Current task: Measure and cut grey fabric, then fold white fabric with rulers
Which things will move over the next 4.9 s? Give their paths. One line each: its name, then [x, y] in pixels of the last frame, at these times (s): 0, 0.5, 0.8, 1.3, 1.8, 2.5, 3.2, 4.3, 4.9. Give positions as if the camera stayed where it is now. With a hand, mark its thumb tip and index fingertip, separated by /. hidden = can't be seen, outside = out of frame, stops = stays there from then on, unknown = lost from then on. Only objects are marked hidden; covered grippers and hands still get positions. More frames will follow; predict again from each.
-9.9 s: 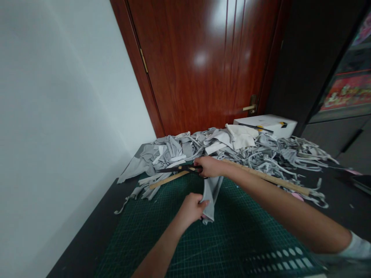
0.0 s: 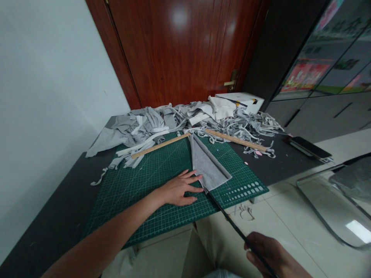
large black scissors: [233, 225] [233, 223] [233, 223] [234, 223] [232, 221] [230, 219] [228, 218] [228, 217] [226, 215]
left hand: [195, 201]/[204, 193] [194, 201]/[204, 193] [194, 200]/[204, 192] [192, 200]/[204, 193] [191, 200]/[204, 193] [188, 197]/[202, 188] stops
right hand: [242, 252]/[245, 256] [244, 250]/[247, 256] [245, 250]/[247, 256] [242, 249]/[248, 255] [237, 245]/[245, 252] [236, 241]/[242, 248] [233, 241]/[240, 246] [235, 240]/[241, 247] [234, 232]/[241, 243]

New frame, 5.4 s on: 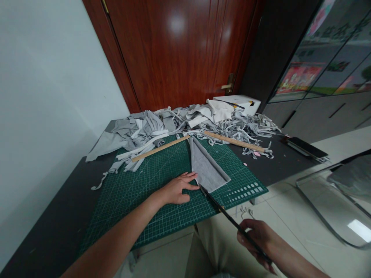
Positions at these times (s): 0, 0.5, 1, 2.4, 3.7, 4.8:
large black scissors: [227, 215] [225, 213] [225, 213] [221, 209] [217, 204] [216, 203]
right hand: [233, 234]/[241, 242] [231, 232]/[239, 239] [232, 234]/[238, 239] [227, 222]/[232, 231] [223, 216]/[230, 224] [223, 214]/[231, 224]

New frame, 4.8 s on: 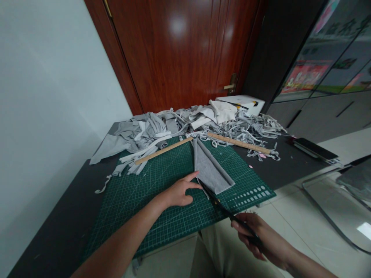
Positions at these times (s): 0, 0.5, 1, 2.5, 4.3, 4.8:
large black scissors: [222, 208] [221, 205] [220, 205] [218, 200] [234, 192] [255, 174]
short grey fabric offcut: [205, 193] [205, 193] [205, 193] [205, 193] [182, 170] [168, 154]
left hand: [188, 199]/[203, 189] [187, 196]/[200, 176] [188, 190]/[200, 170] [184, 185]/[192, 165] [176, 173]/[177, 177] [215, 172]/[217, 173]
right hand: [230, 220]/[238, 230] [228, 215]/[236, 225] [226, 216]/[235, 226] [225, 206]/[231, 216] [248, 218]/[246, 219] [267, 195]/[258, 194]

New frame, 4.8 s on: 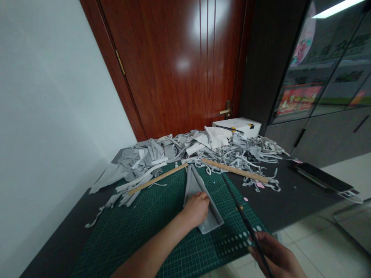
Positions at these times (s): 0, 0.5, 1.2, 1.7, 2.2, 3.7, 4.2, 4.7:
grey fabric piece: [201, 197] [199, 209] [199, 205] [176, 190] [177, 234] [191, 229] [196, 230] [194, 229]
large black scissors: [243, 215] [224, 238] [242, 228] [252, 221] [242, 223] [211, 207] [219, 198] [205, 162]
left hand: [206, 206]/[210, 207] [205, 246]/[214, 235] [209, 199]/[208, 190] [181, 172]/[186, 165] [186, 248]/[190, 246] [192, 194]/[195, 187] [204, 199]/[196, 188] [206, 203]/[202, 187]
right hand: [252, 246]/[250, 243] [239, 257]/[239, 269] [252, 244]/[253, 259] [263, 243]/[258, 240] [254, 244]/[248, 249] [206, 225]/[209, 223] [217, 211]/[218, 210] [205, 169]/[205, 170]

